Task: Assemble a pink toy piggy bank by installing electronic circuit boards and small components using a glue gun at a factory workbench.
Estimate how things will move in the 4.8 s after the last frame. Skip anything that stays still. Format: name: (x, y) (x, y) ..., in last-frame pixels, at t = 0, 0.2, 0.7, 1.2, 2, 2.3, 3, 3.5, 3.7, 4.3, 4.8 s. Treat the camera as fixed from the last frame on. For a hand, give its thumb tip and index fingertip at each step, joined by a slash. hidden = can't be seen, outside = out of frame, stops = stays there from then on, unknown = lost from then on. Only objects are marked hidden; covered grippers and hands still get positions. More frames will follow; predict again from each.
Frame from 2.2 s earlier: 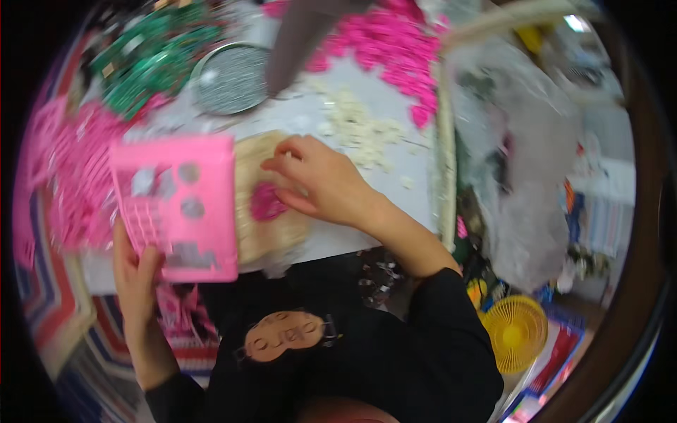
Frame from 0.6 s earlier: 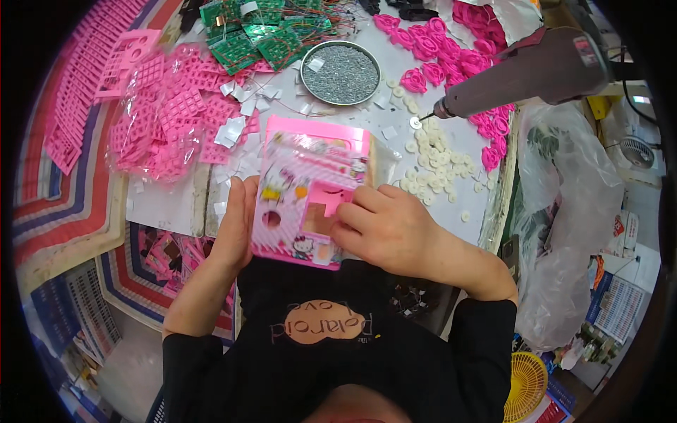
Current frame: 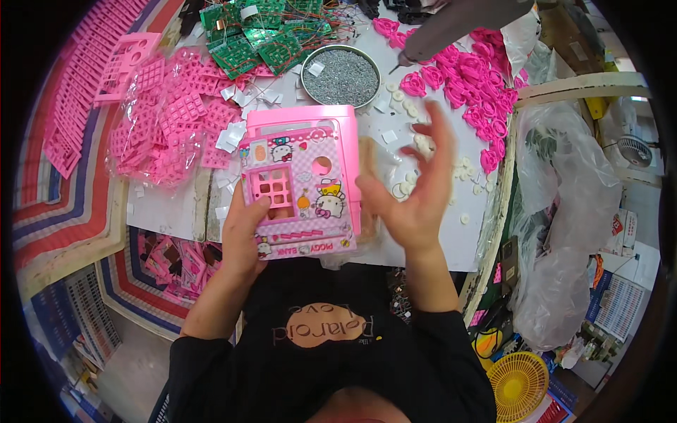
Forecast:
pink plastic front housing: (305, 174) (313, 168) (327, 155) (297, 171) (286, 186) (283, 190) (317, 184) (328, 188) (322, 194) (331, 195) (328, 187)
Hello Kitty printed faceplate: (298, 192) (296, 178) (258, 181) (282, 191) (277, 206) (271, 210) (316, 202) (325, 207) (318, 215) hidden hidden
left hand: (265, 200)/(266, 169) (262, 188)/(247, 153) (273, 214)/(175, 155) (280, 203)/(225, 144) (273, 219)/(211, 160) (269, 219)/(214, 152) (261, 155)/(266, 133) (261, 194)/(267, 207) (243, 150)/(267, 160) (292, 241)/(311, 223) (317, 244)/(332, 206)
right hand: (359, 172)/(382, 123) (343, 189)/(338, 146) (358, 163)/(340, 148) (316, 205)/(318, 157) (308, 243)/(304, 166) (304, 248)/(299, 169) (356, 251)/(354, 189) (349, 267)/(352, 206) (345, 265)/(344, 207) (373, 203)/(361, 165) (367, 204)/(360, 169)

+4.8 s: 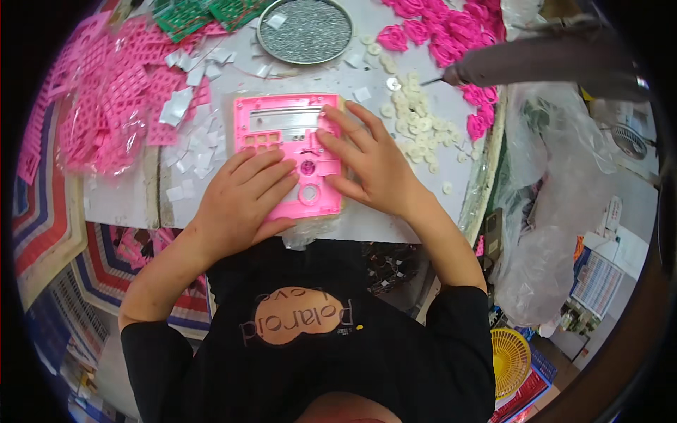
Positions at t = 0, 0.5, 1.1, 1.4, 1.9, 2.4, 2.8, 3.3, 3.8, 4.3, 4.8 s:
small white plastic disc: hidden (390, 85) (304, 175) (315, 165) (313, 166) stops
gray electric screwdriver: (545, 61) (545, 61) (545, 61) (545, 61) (545, 61) (545, 61) (545, 61) (512, 65) (490, 229) (486, 200) (421, 186)
left hand: (280, 222)/(293, 178) (281, 218)/(295, 180) (302, 187)/(295, 187) (286, 42)/(278, 43) (289, 36)/(284, 37) (290, 45)/(290, 41) (293, 28)/(288, 33) (304, 40)/(288, 37) (317, 220)/(306, 208) (311, 212)/(309, 170) (305, 213)/(306, 181)
right hand: (336, 173)/(326, 133) (388, 88)/(397, 84) (315, 183)/(317, 170) (326, 163)/(331, 157) (315, 165)/(318, 157) (318, 164)/(319, 144) (532, 78)/(550, 58) (500, 89)/(454, 14) (439, 290)/(424, 213) (412, 228)/(404, 159) (313, 185)/(332, 157)

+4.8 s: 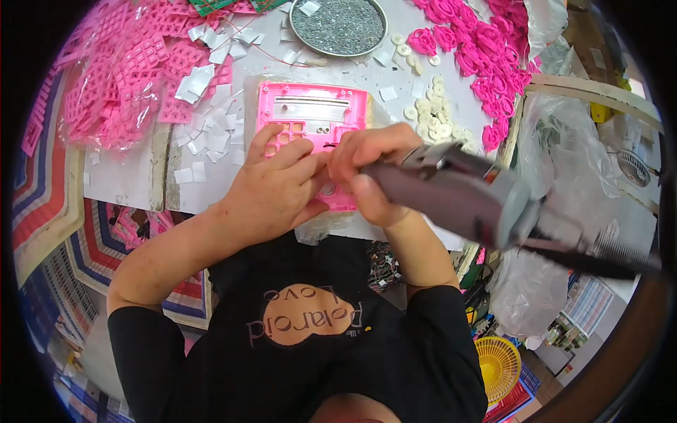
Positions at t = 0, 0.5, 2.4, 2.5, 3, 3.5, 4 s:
gray electric screwdriver: (444, 192) (525, 154) (567, 50) stops
green and brown circuit board with wires: hidden hidden outside outside outside (183, 16) hidden
left hand: (320, 207)/(324, 174) (177, 53)/(169, 38) outside/(168, 3) outside/(179, 1) outside (152, 17)/(145, 28) (172, 45)/(166, 31)
right hand: (342, 180)/(363, 154) (481, 172)/(461, 99) (290, 165)/(299, 120) (284, 219)/(281, 145) (291, 225)/(277, 154) (302, 170)/(287, 147) (291, 206)/(283, 118)

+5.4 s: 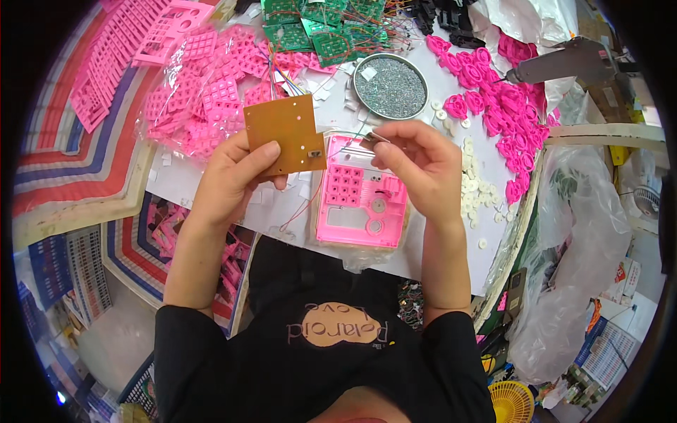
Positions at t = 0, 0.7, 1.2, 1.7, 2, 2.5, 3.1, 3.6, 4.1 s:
green and brown circuit board with wires: (285, 135) (279, 148) (296, 173) (334, 245) (353, 262) (359, 191) (347, 186) stops
left hand: (271, 146)/(286, 142) (266, 155)/(292, 133) (281, 178)/(299, 162) (321, 254)/(331, 244) (336, 266)/(347, 256) (327, 270)/(336, 224) (317, 251)/(323, 206) (326, 244)/(333, 208) (375, 91)/(373, 88)
right hand: (376, 149)/(378, 130) (369, 146)/(368, 148) (361, 170)/(335, 152) (451, 285)/(453, 276) (366, 276)/(358, 221) (361, 187)/(354, 172) (347, 188)/(355, 149) (357, 235)/(353, 202) (354, 233)/(350, 202)

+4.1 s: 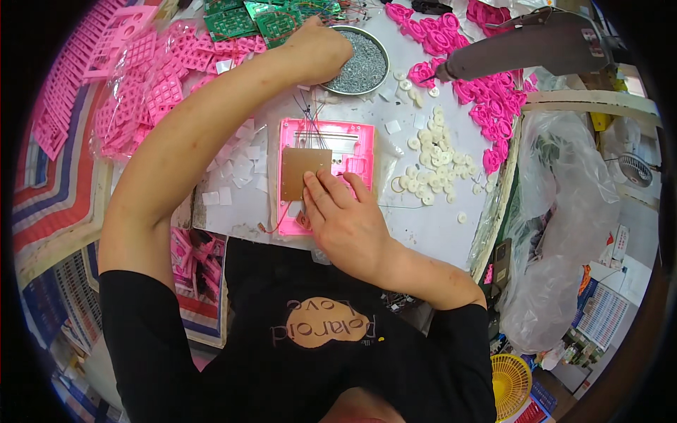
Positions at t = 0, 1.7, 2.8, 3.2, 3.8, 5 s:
gray electric screwdriver: (526, 50) (499, 250) (450, 155) (430, 167) (475, 217) (471, 223)
left hand: (331, 67)/(329, 64) (315, 233)/(311, 224) (302, 202)/(301, 197) (306, 203)/(302, 200) (301, 211)/(296, 207) (297, 209)/(293, 198)
right hand: (320, 223)/(312, 191) (393, 298)/(412, 243) (340, 148)/(358, 129) (316, 157)/(326, 140) (323, 242)/(339, 197) (303, 243)/(313, 200)

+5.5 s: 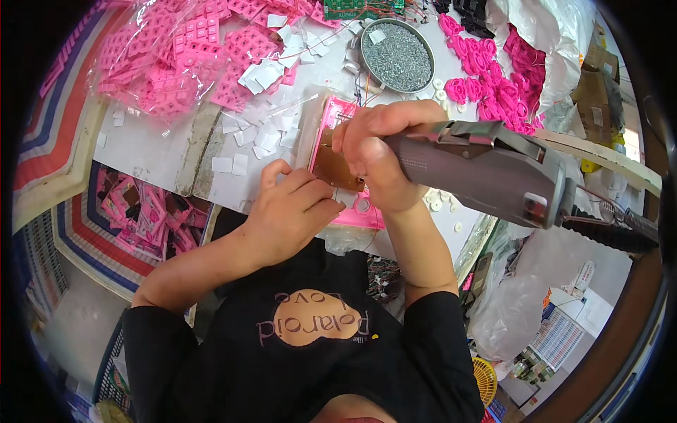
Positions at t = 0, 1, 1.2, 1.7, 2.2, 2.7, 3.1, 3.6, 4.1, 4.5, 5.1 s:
gray electric screwdriver: (465, 167) (538, 105) stops
left hand: (327, 216)/(334, 209) (322, 189)/(320, 175) (317, 193)/(319, 184) (304, 195)/(309, 184) (317, 187)/(319, 175) (316, 184)/(317, 174) (323, 185)/(319, 176) (318, 184)/(319, 176) (310, 186)/(315, 176) (322, 188)/(320, 180) (323, 174)/(323, 174)
right hand: (352, 139)/(379, 123) (342, 182)/(333, 166) (345, 188)/(340, 177) (337, 196)/(331, 185) (341, 175)/(344, 169) (343, 175)/(345, 169) (343, 177)/(347, 172) (344, 176)/(347, 171) (345, 176)/(347, 171) (343, 181)/(346, 173) (334, 200)/(339, 190)

